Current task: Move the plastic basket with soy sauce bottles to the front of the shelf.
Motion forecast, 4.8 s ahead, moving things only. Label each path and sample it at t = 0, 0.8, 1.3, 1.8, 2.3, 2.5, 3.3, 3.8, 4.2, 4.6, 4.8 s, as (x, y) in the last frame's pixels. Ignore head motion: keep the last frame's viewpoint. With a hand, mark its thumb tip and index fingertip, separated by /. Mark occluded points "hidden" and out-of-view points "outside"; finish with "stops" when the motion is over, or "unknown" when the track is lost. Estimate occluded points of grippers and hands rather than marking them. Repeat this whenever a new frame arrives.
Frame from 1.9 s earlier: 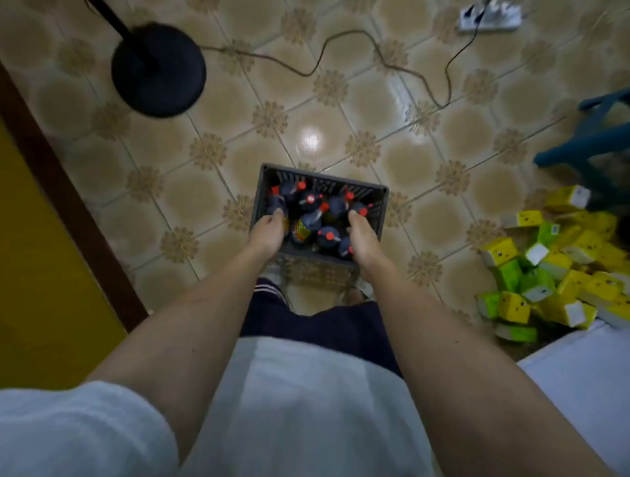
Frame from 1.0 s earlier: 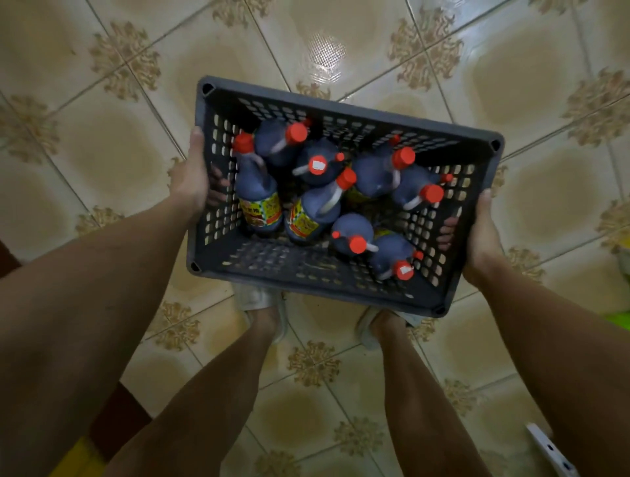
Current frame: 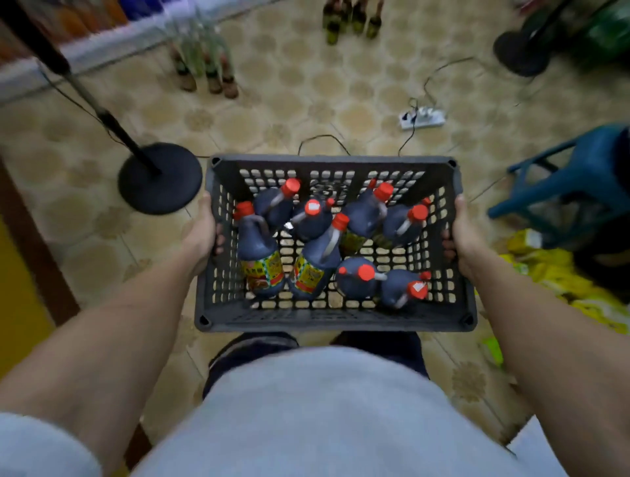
dark plastic basket: (335, 244) (356, 144) (368, 45) outside outside outside outside outside outside outside outside
left hand: (206, 186)/(217, 229) (212, 78)/(223, 129) outside/(258, 34) outside outside outside outside outside unknown
right hand: (463, 193)/(446, 229) (476, 71)/(461, 123) outside/(458, 32) outside outside outside outside outside unknown

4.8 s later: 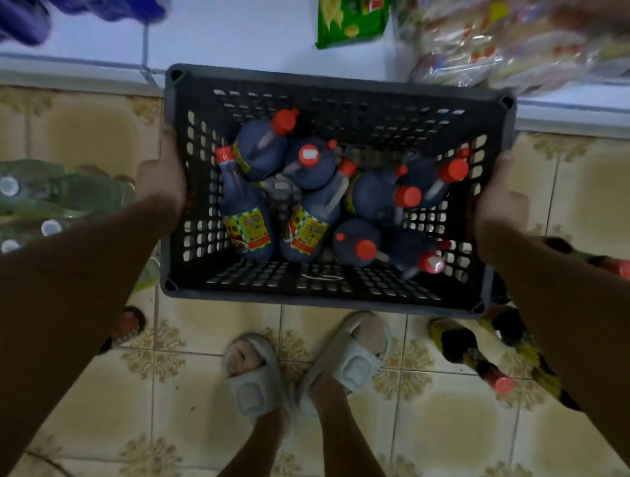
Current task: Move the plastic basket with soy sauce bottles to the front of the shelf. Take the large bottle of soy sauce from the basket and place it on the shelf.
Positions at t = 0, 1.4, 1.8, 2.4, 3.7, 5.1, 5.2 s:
large red-capped soy sauce bottle with cap sticker: (310, 163) (302, 166) (299, 172) (356, 258) hidden hidden hidden
large red-capped soy sauce bottle: (356, 243) (355, 243) (391, 272) hidden hidden hidden hidden
left hand: (167, 124)/(175, 160) (303, 171)/(292, 178) (321, 149)/(305, 175) unknown
right hand: (514, 148)/(482, 192) (370, 253)/(368, 253) (401, 307)/(391, 310) unknown

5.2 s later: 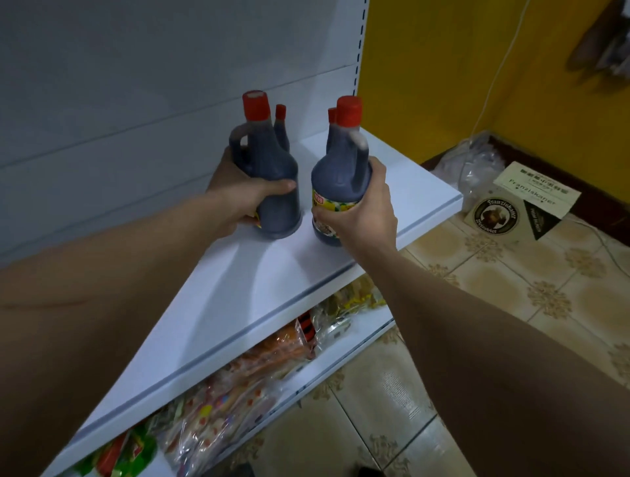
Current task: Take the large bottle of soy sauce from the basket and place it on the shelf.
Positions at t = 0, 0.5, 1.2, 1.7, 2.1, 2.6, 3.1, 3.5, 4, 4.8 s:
large red-capped soy sauce bottle with cap sticker: (271, 178) (321, 120) (333, 107) (331, 114) stops
large red-capped soy sauce bottle: (341, 182) (385, 133) (395, 129) (386, 151) stops
left hand: (300, 180)/(260, 145) (342, 127)/(305, 103) (355, 109)/(313, 89) (325, 186)/(298, 164) (291, 227)/(268, 205) outside outside outside outside outside
right hand: (313, 202)/(365, 156) (356, 156)/(407, 121) (363, 156)/(413, 120) (370, 203)/(418, 178) (344, 242)/(363, 217) outside/(270, 438) outside outside outside outside

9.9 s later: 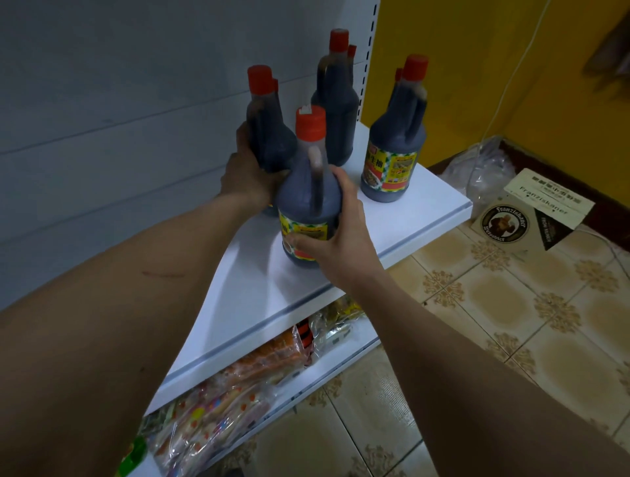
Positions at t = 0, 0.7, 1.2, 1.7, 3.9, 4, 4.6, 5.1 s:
large red-capped soy sauce bottle: (272, 140) (284, 120) (280, 138) stops
large red-capped soy sauce bottle with cap sticker: (309, 197) (324, 165) (323, 161) (317, 178) stops
left hand: (296, 164)/(255, 128) (311, 139)/(267, 105) (294, 174)/(254, 142) (198, 295)/(183, 263) outside outside outside outside
right hand: (288, 236)/(328, 169) (305, 200)/(346, 144) (303, 191)/(346, 137) (280, 290)/(309, 250) outside outside outside outside

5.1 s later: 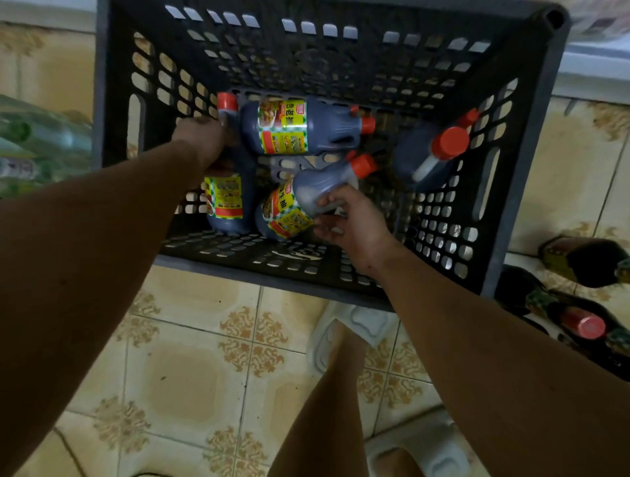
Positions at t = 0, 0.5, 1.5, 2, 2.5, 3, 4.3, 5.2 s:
large red-capped soy sauce bottle: (229, 175) (246, 200) hidden hidden hidden hidden hidden hidden
large red-capped soy sauce bottle: (305, 200) (339, 218) hidden hidden hidden hidden hidden hidden
left hand: (232, 134)/(231, 135) (239, 181)/(239, 193) unknown
right hand: (325, 201)/(322, 200) (313, 240)/(315, 256) unknown

